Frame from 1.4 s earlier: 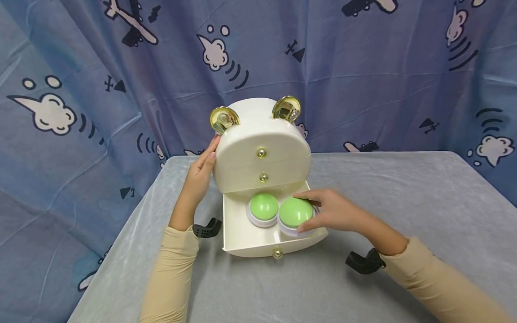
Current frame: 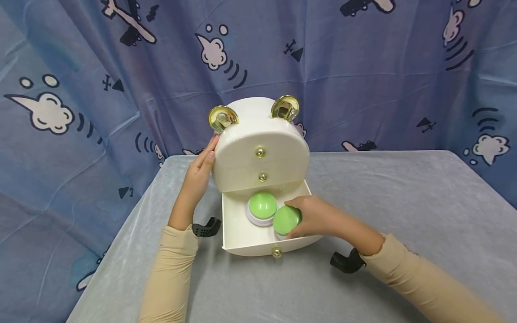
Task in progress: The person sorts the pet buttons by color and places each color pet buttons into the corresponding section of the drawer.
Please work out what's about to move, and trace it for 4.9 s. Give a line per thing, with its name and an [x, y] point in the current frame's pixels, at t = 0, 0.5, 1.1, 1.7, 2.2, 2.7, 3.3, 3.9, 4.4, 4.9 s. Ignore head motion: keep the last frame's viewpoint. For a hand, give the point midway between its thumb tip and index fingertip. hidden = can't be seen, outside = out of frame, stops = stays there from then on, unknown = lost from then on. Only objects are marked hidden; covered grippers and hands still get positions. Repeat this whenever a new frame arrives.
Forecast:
white drawer with gold knob: [273, 228] [273, 228] [273, 228] [273, 228] [273, 228] [272, 224] [270, 216] [268, 208] [266, 202] [265, 198]
right hand: [295, 224] [295, 210] [293, 257] [288, 266] [284, 253] [283, 246] [280, 233] [276, 222] [275, 213] [273, 206]

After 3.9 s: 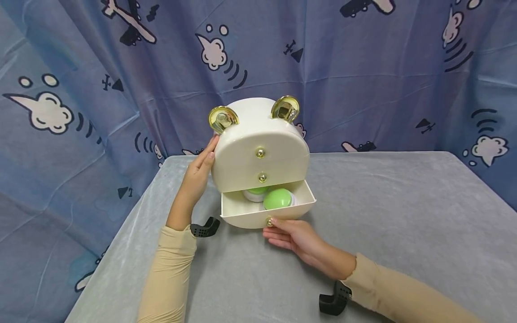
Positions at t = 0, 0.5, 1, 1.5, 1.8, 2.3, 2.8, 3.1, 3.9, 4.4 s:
white drawer with gold knob: [267, 208] [266, 203] [264, 198] [263, 197] stops
right hand: [276, 222] [275, 214] [273, 206] [272, 203] [272, 202] [271, 200] [271, 200] [271, 198] [271, 198] [292, 196]

